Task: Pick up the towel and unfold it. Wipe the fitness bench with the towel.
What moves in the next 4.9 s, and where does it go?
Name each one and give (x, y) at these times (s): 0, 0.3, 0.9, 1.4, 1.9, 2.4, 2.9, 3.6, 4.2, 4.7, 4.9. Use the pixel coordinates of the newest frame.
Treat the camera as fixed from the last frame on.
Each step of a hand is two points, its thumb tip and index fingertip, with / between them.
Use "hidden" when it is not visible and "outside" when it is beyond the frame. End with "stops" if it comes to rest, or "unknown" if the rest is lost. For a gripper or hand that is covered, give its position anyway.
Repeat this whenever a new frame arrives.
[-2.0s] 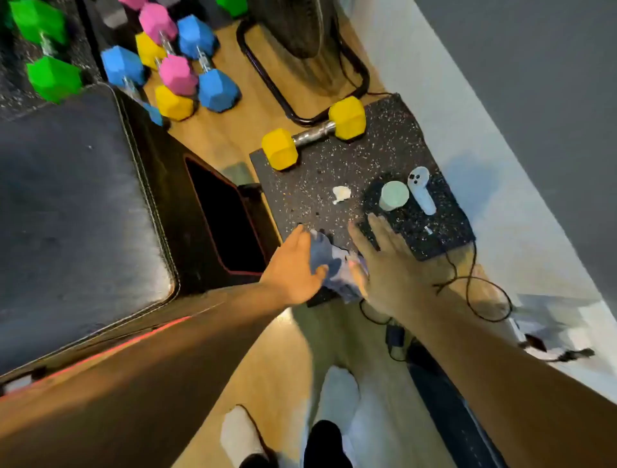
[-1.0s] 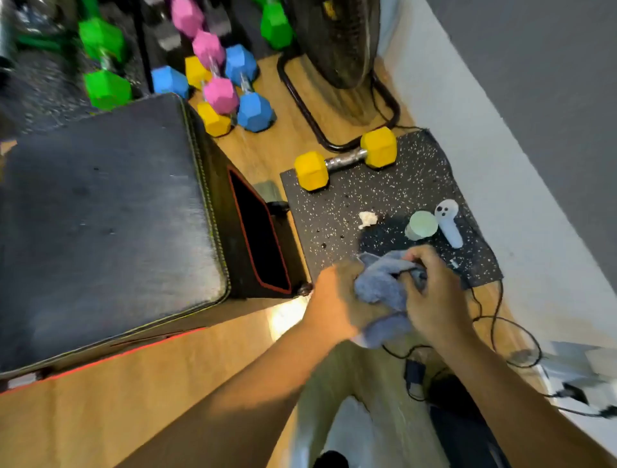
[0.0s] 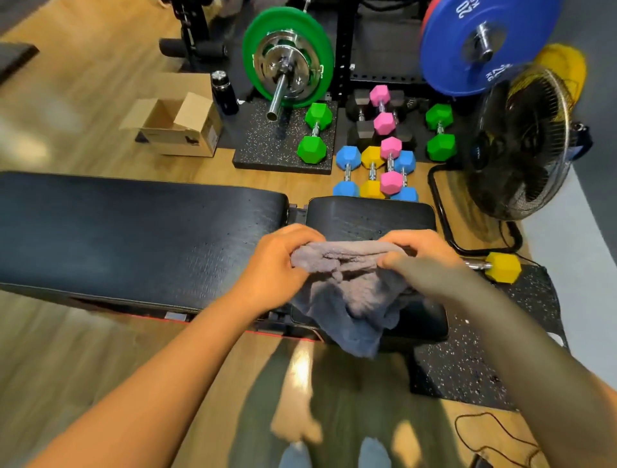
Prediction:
grey-blue towel: (351, 288) (348, 279) (360, 233) (371, 217) (350, 278) (346, 232) (347, 200) (347, 199) (341, 284) (355, 245) (359, 215)
left hand: (310, 260)/(325, 249) (298, 257)/(287, 254) (360, 220)/(344, 188) (355, 205)/(362, 183) (337, 283)/(336, 260) (338, 232)/(329, 214) (334, 189)/(331, 185) (335, 187)/(333, 196) (325, 297)/(320, 273) (349, 247)/(344, 229) (354, 215)/(350, 201)
right hand: (380, 258)/(371, 260) (390, 221)/(375, 217) (412, 207)/(407, 186) (410, 205)/(408, 176) (348, 288)/(356, 253) (348, 234)/(353, 202) (347, 192)/(355, 173) (346, 191)/(354, 169) (338, 297)/(342, 260) (360, 251)/(364, 216) (365, 218)/(372, 186)

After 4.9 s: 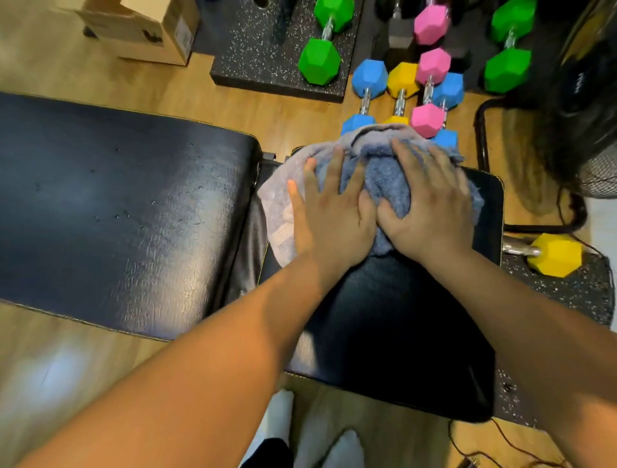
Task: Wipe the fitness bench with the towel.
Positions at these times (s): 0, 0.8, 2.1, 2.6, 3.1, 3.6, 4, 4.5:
grey-blue towel: (371, 188) (376, 150) (311, 303) (350, 177) (463, 168) (452, 233) (443, 338) (446, 240)
left hand: (361, 190)/(359, 160) (362, 122)/(352, 144) (280, 332)/(266, 291) (344, 177)/(334, 144) (459, 145)/(441, 146) (480, 253)/(478, 214) (467, 385)/(467, 333) (463, 259)/(462, 215)
right hand: (379, 197)/(401, 138) (379, 134)/(400, 108) (290, 340)/(290, 279) (353, 177)/(366, 129) (470, 145)/(481, 146) (477, 260)/(534, 229) (474, 400)/(535, 350) (474, 253)/(527, 221)

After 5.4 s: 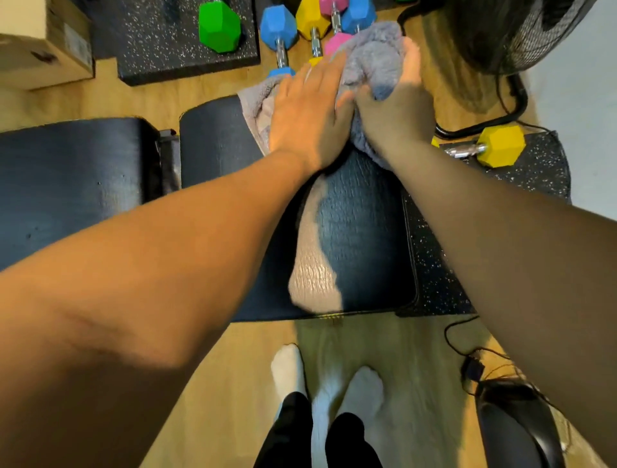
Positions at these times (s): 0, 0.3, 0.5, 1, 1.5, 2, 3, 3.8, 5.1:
grey-blue towel: (342, 97) (337, 198) (332, 264) (257, 254) (326, 103) (321, 238) (280, 101) (228, 295) (169, 214)
left hand: (344, 91)/(338, 55) (365, 223)/(357, 179) (362, 316)/(361, 266) (227, 313)/(222, 252) (316, 113)/(322, 74) (335, 302)/(351, 238) (263, 114)/(263, 79) (201, 324)/(179, 283) (178, 288)/(153, 254)
right hand: (363, 87)/(404, 40) (377, 213)/(420, 163) (376, 304)/(416, 244) (230, 309)/(222, 223) (320, 113)/(362, 40) (346, 286)/(402, 222) (266, 103)/(283, 51) (208, 334)/(214, 267) (159, 245)/(165, 229)

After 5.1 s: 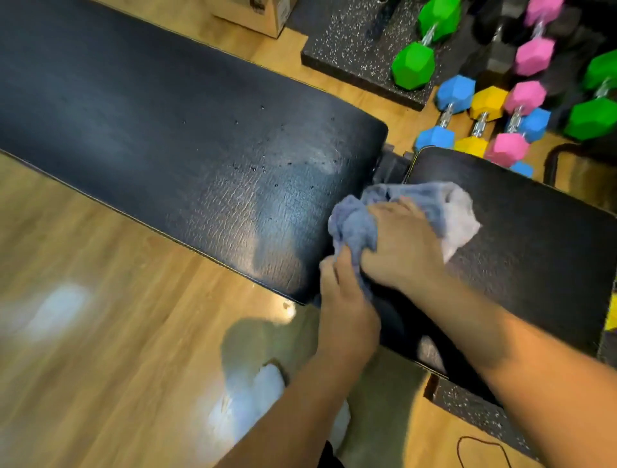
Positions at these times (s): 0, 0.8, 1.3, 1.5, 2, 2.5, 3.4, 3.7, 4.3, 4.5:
grey-blue towel: (390, 227) (302, 184) (320, 97) (311, 110) (227, 243) (238, 147) (253, 97) (219, 210) (309, 127) (323, 112)
left hand: (358, 291)/(355, 250) (281, 192)/(279, 146) (306, 101)/(312, 64) (292, 124)/(299, 85) (194, 281)/(204, 227) (216, 152)/(207, 119) (232, 111)/(240, 74) (198, 235)/(215, 191) (304, 137)/(319, 104) (323, 120)/(337, 88)
right hand: (357, 244)/(368, 232) (290, 194)/(333, 149) (315, 98)/(352, 74) (305, 124)/(347, 91) (212, 277)/(252, 229) (226, 147)/(259, 111) (241, 114)/(277, 90) (203, 234)/(248, 206) (312, 131)/(354, 117) (334, 108)/(369, 99)

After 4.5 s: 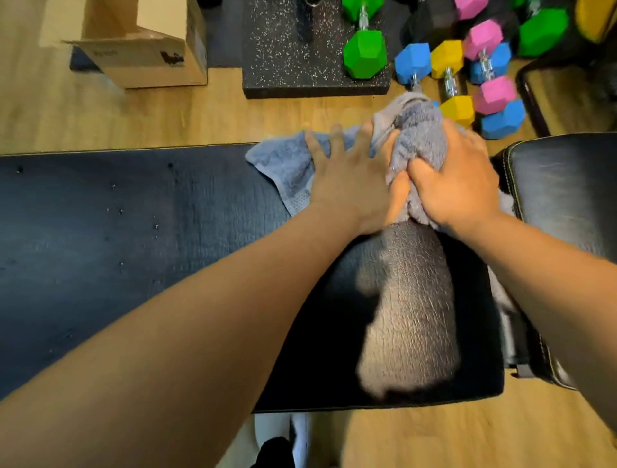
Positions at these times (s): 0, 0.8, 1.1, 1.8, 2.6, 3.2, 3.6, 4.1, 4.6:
grey-blue towel: (388, 162) (221, 194) (194, 240) (235, 383) (264, 161) (278, 308) (343, 322) (383, 164) (401, 154)
left hand: (402, 173)/(391, 128) (208, 210)/(193, 161) (181, 268)/(174, 213) (226, 421)/(216, 353) (244, 157)/(234, 123) (269, 329)/(262, 267) (347, 339)/(336, 279) (395, 168)/(386, 127) (398, 137)/(386, 123)
right hand: (415, 155)/(433, 124) (215, 196)/(240, 139) (176, 264)/(214, 199) (235, 411)/(247, 332) (252, 143)/(272, 116) (274, 310)/(281, 276) (355, 327)/(362, 272) (404, 156)/(408, 149) (415, 125)/(423, 130)

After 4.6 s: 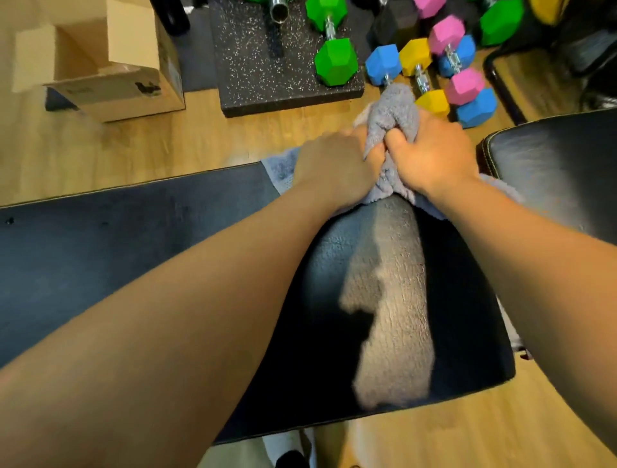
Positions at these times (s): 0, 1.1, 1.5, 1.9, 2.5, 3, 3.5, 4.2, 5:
grey-blue towel: (386, 156) (210, 410) (120, 225) (113, 207) (97, 322) (81, 414) (74, 212) (70, 215) (62, 229)
left hand: (380, 142)/(367, 129) (192, 452)/(168, 404) (99, 227)/(84, 193) (77, 204)/(80, 172) (66, 337)/(61, 279) (56, 429)/outside (40, 209)/(52, 182) (29, 193)/(50, 190) (15, 235)/(32, 203)
right hand: (395, 128)/(403, 131) outside/(198, 391) (96, 226)/(120, 172) (98, 197)/(132, 175) (80, 334)/(106, 270) (70, 433)/(105, 359) (47, 206)/(75, 178) (50, 189)/(86, 170) (50, 231)/(78, 183)

